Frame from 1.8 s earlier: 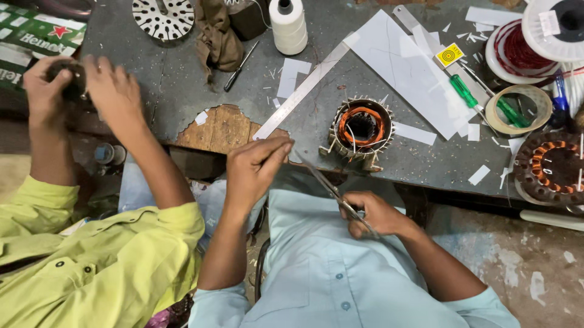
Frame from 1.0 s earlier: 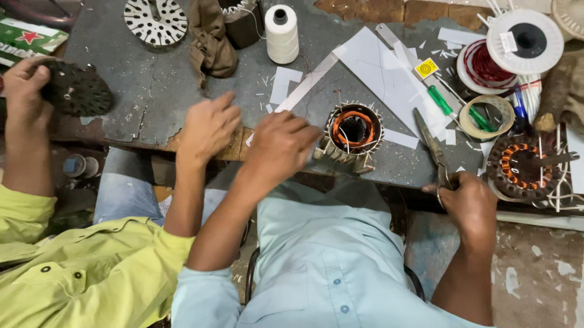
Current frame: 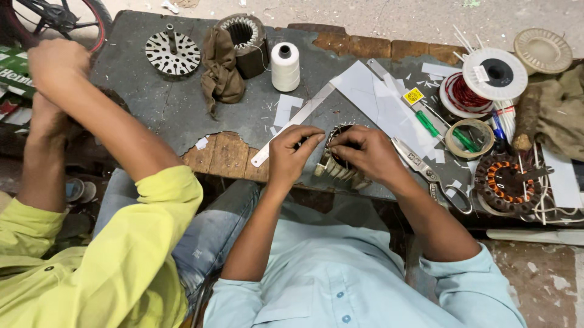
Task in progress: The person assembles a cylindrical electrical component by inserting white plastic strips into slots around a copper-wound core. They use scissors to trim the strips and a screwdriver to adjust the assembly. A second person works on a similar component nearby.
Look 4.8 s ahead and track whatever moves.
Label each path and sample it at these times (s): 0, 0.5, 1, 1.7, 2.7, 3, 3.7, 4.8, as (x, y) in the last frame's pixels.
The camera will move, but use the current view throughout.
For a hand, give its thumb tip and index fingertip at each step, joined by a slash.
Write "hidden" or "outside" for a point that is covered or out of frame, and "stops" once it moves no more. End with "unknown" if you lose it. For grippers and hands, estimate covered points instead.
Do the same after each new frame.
large metal scissors: (429, 175) (429, 175) (429, 175) (429, 175) (413, 189) (392, 165) (427, 177) (464, 181)
left hand: (320, 135)/(318, 130) (323, 138)/(319, 133) (326, 146)/(327, 136) (332, 139)/(331, 121) (369, 70)/(368, 61) (368, 78)/(367, 67) (303, 74)/(305, 62) (383, 120)/(379, 116)
right hand: (337, 151)/(334, 144) (338, 148)/(334, 141) (339, 153)/(333, 144) (375, 128)/(376, 115) (403, 222)/(388, 209) (403, 198)/(356, 200) (423, 202)/(431, 198) (381, 131)/(376, 125)

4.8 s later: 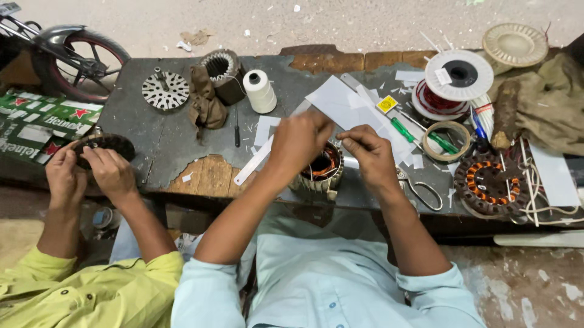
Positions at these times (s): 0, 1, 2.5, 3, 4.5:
left hand: (336, 133)/(334, 129) (335, 143)/(332, 135) (311, 139)/(316, 101) (257, 164)/(242, 139) (296, 130)/(291, 130)
right hand: (344, 142)/(339, 137) (339, 154)/(335, 142) (356, 143)/(355, 130) (340, 140)/(338, 129) (395, 178)/(392, 161)

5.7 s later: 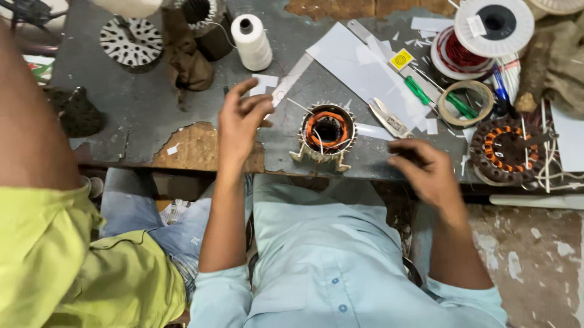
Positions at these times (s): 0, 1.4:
left hand: (267, 105)/(256, 85) (312, 174)/(314, 155)
right hand: (392, 160)/(392, 143) (376, 162)/(372, 158)

